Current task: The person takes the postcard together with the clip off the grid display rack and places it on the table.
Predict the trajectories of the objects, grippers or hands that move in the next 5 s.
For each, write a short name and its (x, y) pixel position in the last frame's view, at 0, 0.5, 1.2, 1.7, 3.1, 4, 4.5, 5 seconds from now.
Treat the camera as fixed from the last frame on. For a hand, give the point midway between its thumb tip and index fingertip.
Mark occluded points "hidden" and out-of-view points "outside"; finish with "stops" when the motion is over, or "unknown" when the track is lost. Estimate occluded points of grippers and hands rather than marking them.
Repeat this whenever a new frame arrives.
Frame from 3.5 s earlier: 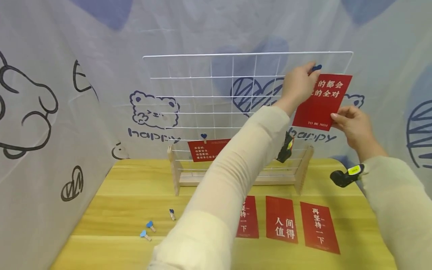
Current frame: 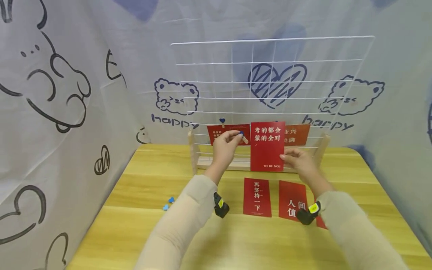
red postcard reading 考的都会 蒙的全对: (267, 147) (253, 156) (239, 170) (232, 177) (223, 190) (223, 192) stops
dark blue heart clip: (242, 137) (224, 151) (206, 170) (194, 183) (181, 214) (184, 199) stops
left hand: (239, 134) (222, 148) (205, 166) (193, 178) (180, 209) (183, 195) stops
right hand: (277, 154) (263, 163) (249, 175) (242, 181) (232, 191) (232, 192) (233, 193) (235, 192)

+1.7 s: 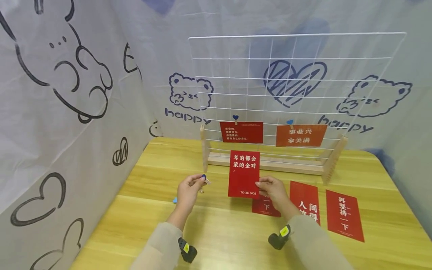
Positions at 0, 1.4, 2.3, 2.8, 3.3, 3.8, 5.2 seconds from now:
red postcard reading 考的都会 蒙的全对: (244, 175) (233, 187) (233, 189) stops
dark blue heart clip: (205, 179) (191, 209) (194, 194) (195, 191) (196, 192) (197, 193) (200, 195)
left hand: (204, 174) (190, 204) (193, 191) (194, 188) (195, 189) (194, 191) (196, 175)
right hand: (253, 179) (242, 189) (242, 190) (243, 191) (245, 190) (245, 190) (251, 178)

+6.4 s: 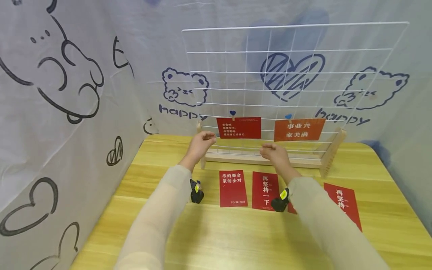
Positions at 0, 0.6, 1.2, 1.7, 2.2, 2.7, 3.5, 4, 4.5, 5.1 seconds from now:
red postcard with four lines of small text: (239, 127) (239, 127) (239, 127) (241, 128) (241, 127) (241, 128) (240, 131) (240, 133) (239, 135) (240, 139)
left hand: (214, 136) (221, 120) (231, 114) (233, 112) (234, 111) (234, 111) (234, 115) stops
right hand: (258, 146) (259, 136) (258, 133) (257, 132) (258, 130) (258, 130) (255, 134) (255, 134) (256, 136) (258, 140)

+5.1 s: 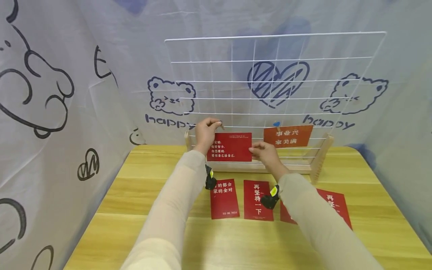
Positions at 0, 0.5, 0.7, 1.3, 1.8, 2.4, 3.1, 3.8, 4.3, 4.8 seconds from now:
red postcard with four lines of small text: (229, 147) (231, 153) (231, 155) (233, 156) (233, 165) (232, 184) (235, 205) (236, 219) (237, 229) (238, 236)
dark blue heart clip: (221, 124) (220, 124) (221, 124) (216, 124) (214, 141) (207, 162) (201, 183) (195, 203) (195, 209) (198, 214)
left hand: (219, 123) (219, 123) (219, 122) (214, 122) (212, 138) (205, 158) (198, 177) (193, 196) (194, 203) (196, 207)
right hand: (247, 147) (249, 153) (250, 154) (251, 156) (251, 164) (251, 182) (254, 200) (254, 214) (255, 222) (257, 229)

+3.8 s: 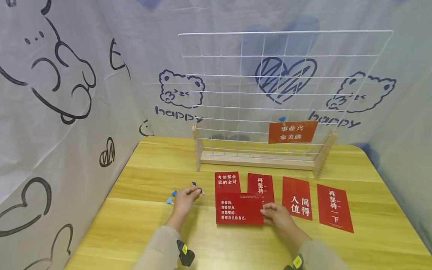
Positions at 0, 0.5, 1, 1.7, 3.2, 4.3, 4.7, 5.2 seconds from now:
red postcard with four lines of small text: (240, 208) (241, 218) (242, 224) stops
dark blue heart clip: (201, 192) (201, 198) (203, 203) (203, 203) (204, 205) hidden hidden hidden
left hand: (200, 186) (200, 192) (202, 197) (202, 196) (211, 178) (246, 143) (255, 134) (267, 124)
right hand: (257, 205) (257, 213) (259, 219) (260, 221) (265, 202) (292, 159) (300, 149) (305, 137)

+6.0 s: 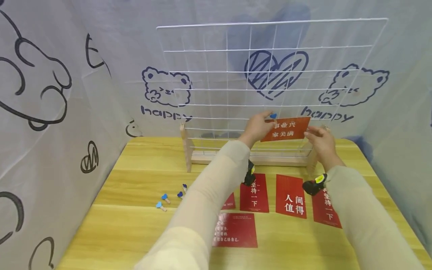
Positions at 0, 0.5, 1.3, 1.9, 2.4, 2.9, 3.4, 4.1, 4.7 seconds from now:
orange postcard reading 事业兴 家美满: (284, 129) (285, 128) (285, 132) (284, 134) (283, 136) (283, 139) (280, 150) (274, 168) (271, 184)
light blue heart clip: (274, 118) (274, 117) (275, 117) (274, 118) (273, 115) (267, 121) (247, 134) (228, 159) (223, 179)
left hand: (270, 117) (271, 116) (271, 116) (270, 118) (269, 115) (261, 120) (245, 133) (226, 156) (218, 174)
right hand: (301, 130) (301, 129) (300, 132) (300, 133) (300, 135) (300, 139) (298, 150) (291, 166) (288, 182)

